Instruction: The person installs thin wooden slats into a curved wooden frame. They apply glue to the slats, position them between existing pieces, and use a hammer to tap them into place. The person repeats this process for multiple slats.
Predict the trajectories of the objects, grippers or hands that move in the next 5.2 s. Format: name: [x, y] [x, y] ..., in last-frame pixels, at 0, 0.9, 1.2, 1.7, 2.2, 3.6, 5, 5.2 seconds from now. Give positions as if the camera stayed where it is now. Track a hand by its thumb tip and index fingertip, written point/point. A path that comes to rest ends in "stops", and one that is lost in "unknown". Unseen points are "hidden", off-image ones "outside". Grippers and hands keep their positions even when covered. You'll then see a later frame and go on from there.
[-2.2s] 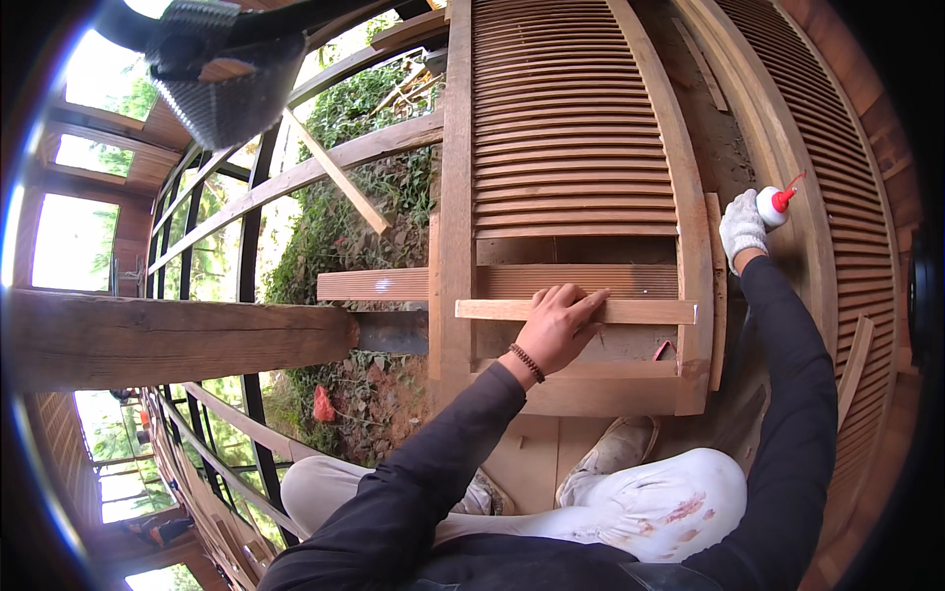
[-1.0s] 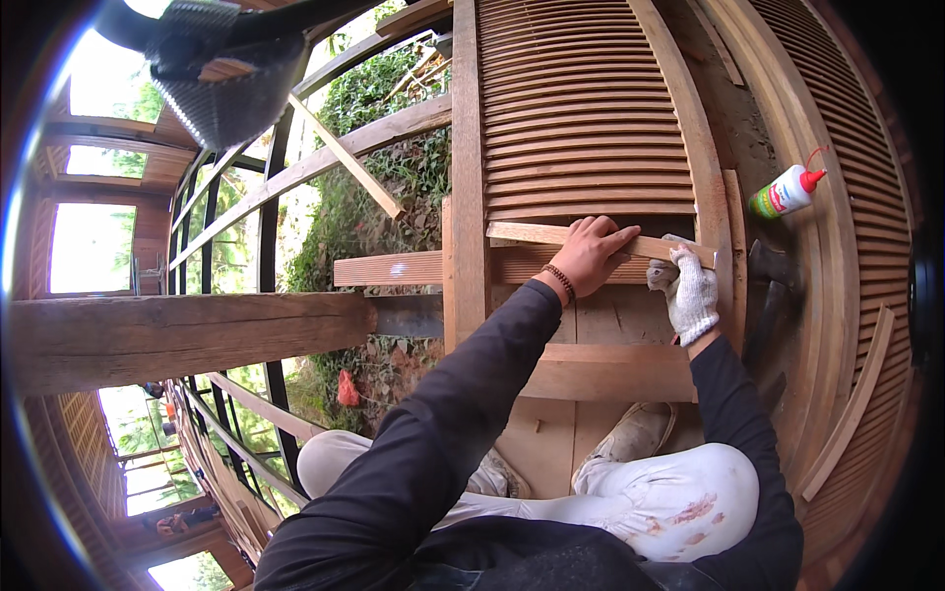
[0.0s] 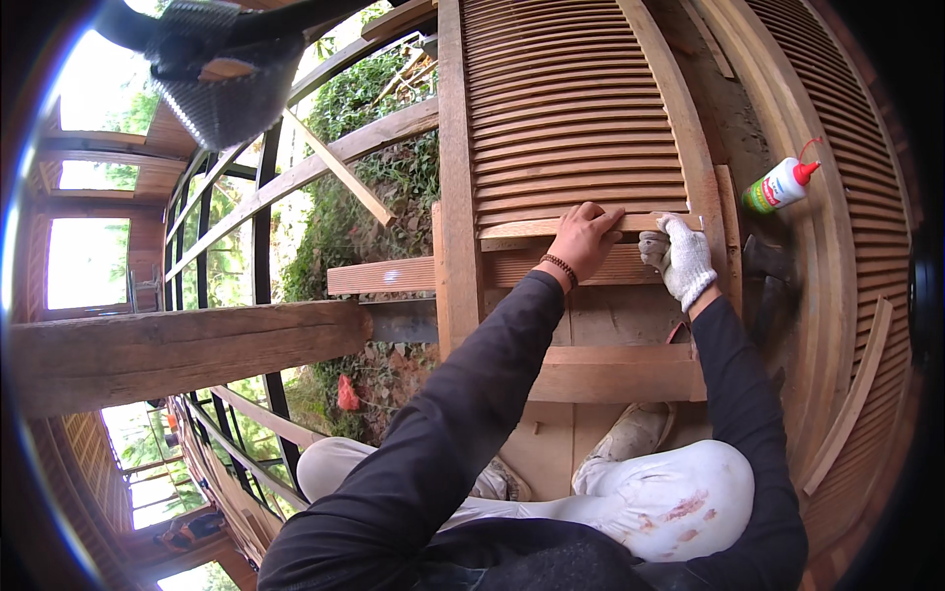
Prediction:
dark steel hatchet: [772, 282] [771, 297] [781, 292] [723, 270] [722, 267] [707, 286] [702, 261] [700, 254]
left hand: [615, 234]/[622, 210] [615, 235]/[636, 221] [618, 237]/[637, 219] [613, 238]/[632, 218] [611, 236]/[632, 218] [619, 235]/[630, 221] [631, 234]/[633, 224] [630, 234]/[629, 229]
right hand: [665, 217]/[654, 216] [753, 326]/[778, 309] [763, 320]/[769, 303] [713, 291]/[710, 278] [711, 289]/[708, 277] [675, 297]/[688, 293] [730, 261]/[725, 253] [730, 261]/[723, 247]

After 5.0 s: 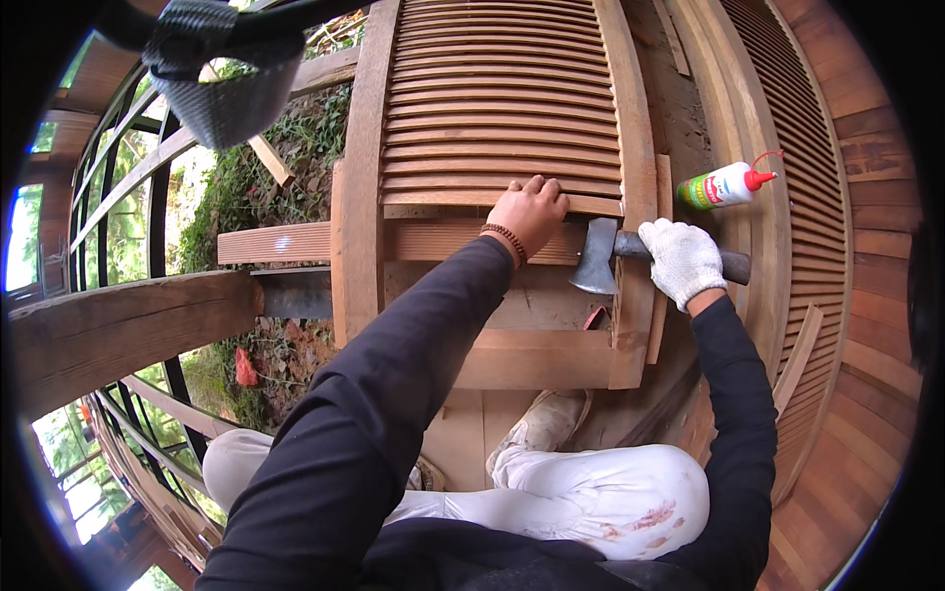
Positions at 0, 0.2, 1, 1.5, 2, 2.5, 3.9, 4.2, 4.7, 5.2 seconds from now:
dark steel hatchet: [629, 247] [628, 239] [615, 303] [614, 301] [616, 296] [617, 298] [612, 285] [620, 286] [583, 261] [581, 264]
left hand: [552, 210]/[556, 201] [550, 210]/[550, 205] [526, 195]/[532, 207] [529, 192]/[531, 203] [531, 193]/[532, 204] [533, 195]/[534, 206] [445, 188]/[458, 199] [449, 189]/[462, 199] [459, 190]/[471, 207] [457, 193]/[469, 208]
right hand: [658, 250]/[653, 241] [658, 249]/[652, 235] [640, 323]/[646, 297] [634, 322]/[643, 297] [630, 320]/[639, 289] [630, 317]/[638, 290] [628, 308]/[639, 285] [608, 318]/[621, 298] [567, 289]/[588, 252] [564, 287]/[588, 257]

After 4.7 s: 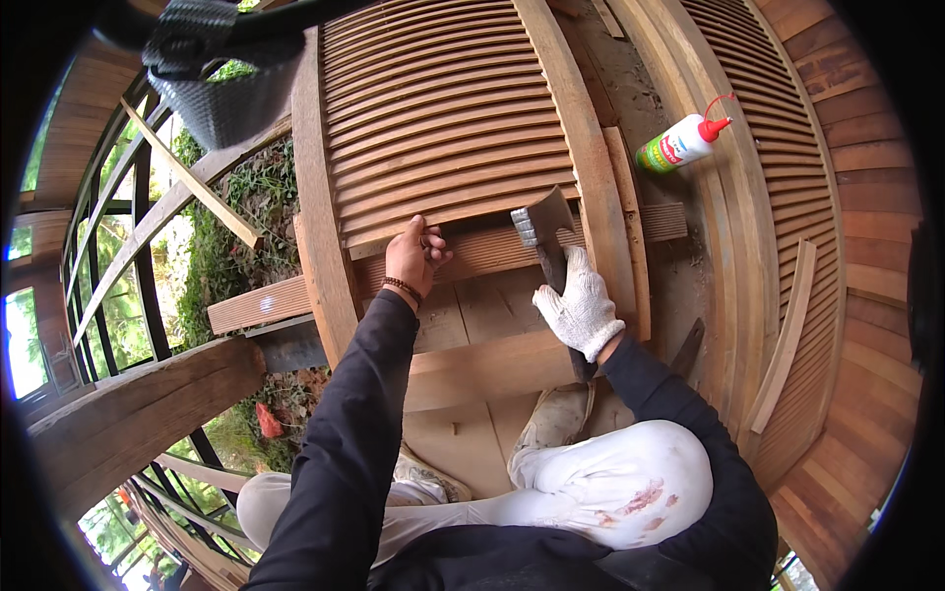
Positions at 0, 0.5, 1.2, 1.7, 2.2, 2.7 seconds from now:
dark steel hatchet: [552, 257] [552, 260] [549, 274] [611, 276] [629, 274] hidden
left hand: [418, 215]/[434, 228] [417, 218]/[432, 230] [416, 216]/[429, 225] [413, 215]/[426, 226] [371, 246]/[370, 246] [352, 275]/[327, 250]
right hand: [541, 289]/[556, 247] [539, 287]/[559, 251] [542, 310]/[558, 272] [602, 303]/[626, 271] [624, 291]/[646, 258] [563, 219]/[577, 181]

